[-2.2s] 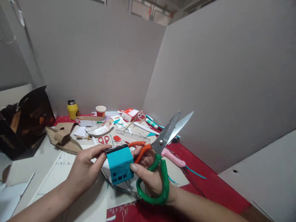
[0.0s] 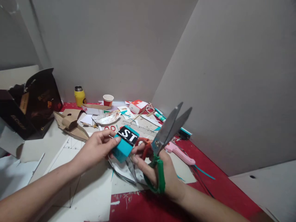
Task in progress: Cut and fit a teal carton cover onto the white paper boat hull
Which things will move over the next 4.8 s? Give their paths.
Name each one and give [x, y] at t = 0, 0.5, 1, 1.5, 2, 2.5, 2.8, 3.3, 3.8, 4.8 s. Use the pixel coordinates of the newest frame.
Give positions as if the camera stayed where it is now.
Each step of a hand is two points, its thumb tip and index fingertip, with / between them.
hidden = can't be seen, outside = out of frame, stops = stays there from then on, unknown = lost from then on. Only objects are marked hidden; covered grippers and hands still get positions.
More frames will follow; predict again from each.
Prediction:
teal carton cover with black ST band: [124, 142] [120, 148] [118, 151] [118, 152] [119, 148] [121, 148] [120, 148] [117, 154] stops
large scissors with green and orange handles: [156, 148] [146, 131] [138, 134] [139, 134] [138, 137] stops
left hand: [123, 138]/[120, 142] [121, 137]/[111, 147] [120, 140]/[111, 148] [121, 141]/[112, 149] [120, 137]/[112, 146] [123, 136]/[117, 143] [122, 140]/[116, 144] [121, 146]/[113, 150] [120, 148]/[113, 152] [116, 152]/[112, 152]
right hand: [135, 155]/[138, 152] [139, 136]/[145, 137] [138, 141]/[139, 139] [142, 142]/[144, 140] [137, 150]/[135, 139] [129, 151]/[128, 155] [129, 151]/[127, 155] [126, 154]/[125, 159] stops

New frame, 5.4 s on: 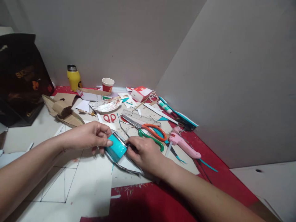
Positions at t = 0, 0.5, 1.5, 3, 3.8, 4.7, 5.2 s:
teal carton cover with black ST band: [116, 147] [116, 147] [122, 143] [117, 147] [119, 147] stops
left hand: [116, 145]/[111, 144] [115, 145]/[110, 143] [113, 146]/[112, 144] [106, 149]/[106, 148] [112, 153]/[117, 147] [116, 155]/[118, 144] [116, 153]/[117, 142]

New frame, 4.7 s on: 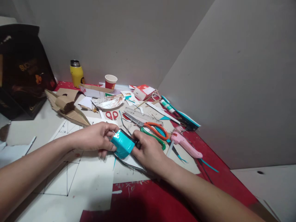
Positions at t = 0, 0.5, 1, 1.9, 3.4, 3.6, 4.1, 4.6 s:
teal carton cover with black ST band: [123, 143] [123, 142] [124, 130] [141, 141] [145, 139] [138, 126] [113, 89] [100, 79]
large scissors with green and orange handles: [142, 125] [142, 125] [142, 125] [142, 125] [142, 125] [142, 125] [141, 124] [176, 148]
left hand: [119, 151]/[121, 141] [120, 149]/[120, 139] [123, 136]/[120, 115] [139, 153]/[137, 137] [139, 148]/[141, 145] [131, 135]/[130, 130] [111, 124]/[118, 109] [102, 101]/[102, 91]
right hand: [131, 145]/[134, 145] [131, 144]/[134, 145] [148, 138]/[152, 120] [146, 157]/[144, 145] [154, 146]/[148, 144] [158, 124]/[152, 113] [149, 137]/[152, 130] [178, 172]/[167, 150]

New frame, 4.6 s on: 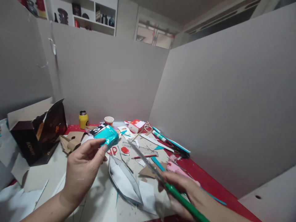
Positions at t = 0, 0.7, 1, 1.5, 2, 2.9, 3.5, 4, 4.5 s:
teal carton cover with black ST band: [106, 136] [101, 133] [98, 132] [97, 132] [99, 133] [109, 134] [109, 133] [107, 137] [110, 133]
large scissors with green and orange handles: [160, 176] [141, 181] [140, 182] [139, 186] [140, 185] [143, 185] [143, 187] [150, 194] [152, 191]
left hand: [107, 147]/[107, 141] [107, 150]/[107, 143] [107, 154]/[109, 146] [108, 154]/[112, 148] [107, 154]/[110, 148] [113, 149]/[109, 139] [111, 147]/[106, 138] [105, 142]/[101, 136] [108, 146]/[107, 139]
right hand: [164, 197]/[156, 179] [142, 196]/[142, 205] [140, 197]/[144, 203] [138, 200]/[150, 211] [140, 202]/[152, 211] [141, 204]/[151, 210] [144, 205]/[158, 214] [161, 218]/outside [161, 203]/outside

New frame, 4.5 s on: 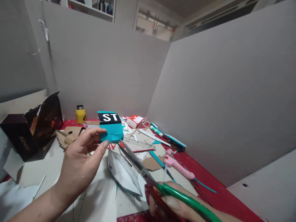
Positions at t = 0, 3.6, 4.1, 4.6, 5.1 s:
teal carton cover with black ST band: [110, 126] [109, 147] [111, 147] [112, 149] [114, 147]
left hand: [108, 140]/[107, 132] [113, 150]/[111, 130] [114, 151]/[111, 134] [116, 152]/[113, 137] [117, 150]/[114, 141]
right hand: [164, 195]/[155, 214] [160, 210]/[157, 206] [158, 202]/[155, 193] [157, 200]/[163, 203] [162, 198]/[166, 202]

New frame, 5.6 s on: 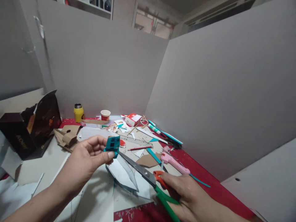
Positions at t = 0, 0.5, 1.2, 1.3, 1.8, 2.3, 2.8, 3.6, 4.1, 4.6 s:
teal carton cover with black ST band: [110, 143] [111, 142] [106, 133] [104, 133] stops
large scissors with green and orange handles: [154, 181] [151, 175] [141, 164] [140, 164] [135, 166] [136, 169] [138, 168] [139, 167] [135, 165] [138, 171]
left hand: [117, 152]/[113, 147] [114, 146]/[115, 150] [104, 139]/[106, 143] [104, 139]/[106, 144] [107, 138]/[108, 142] [108, 138]/[109, 143] [107, 139]/[107, 146] [105, 134]/[106, 139] [106, 138]/[107, 141] [105, 136]/[107, 135]
right hand: [155, 194]/[160, 197] [153, 193]/[156, 190] [144, 176]/[148, 174] [142, 175]/[146, 174] [138, 178]/[142, 177] [136, 178]/[141, 182] [142, 176]/[143, 180] [142, 180]/[145, 179] [137, 180]/[142, 178] [141, 184]/[138, 181]

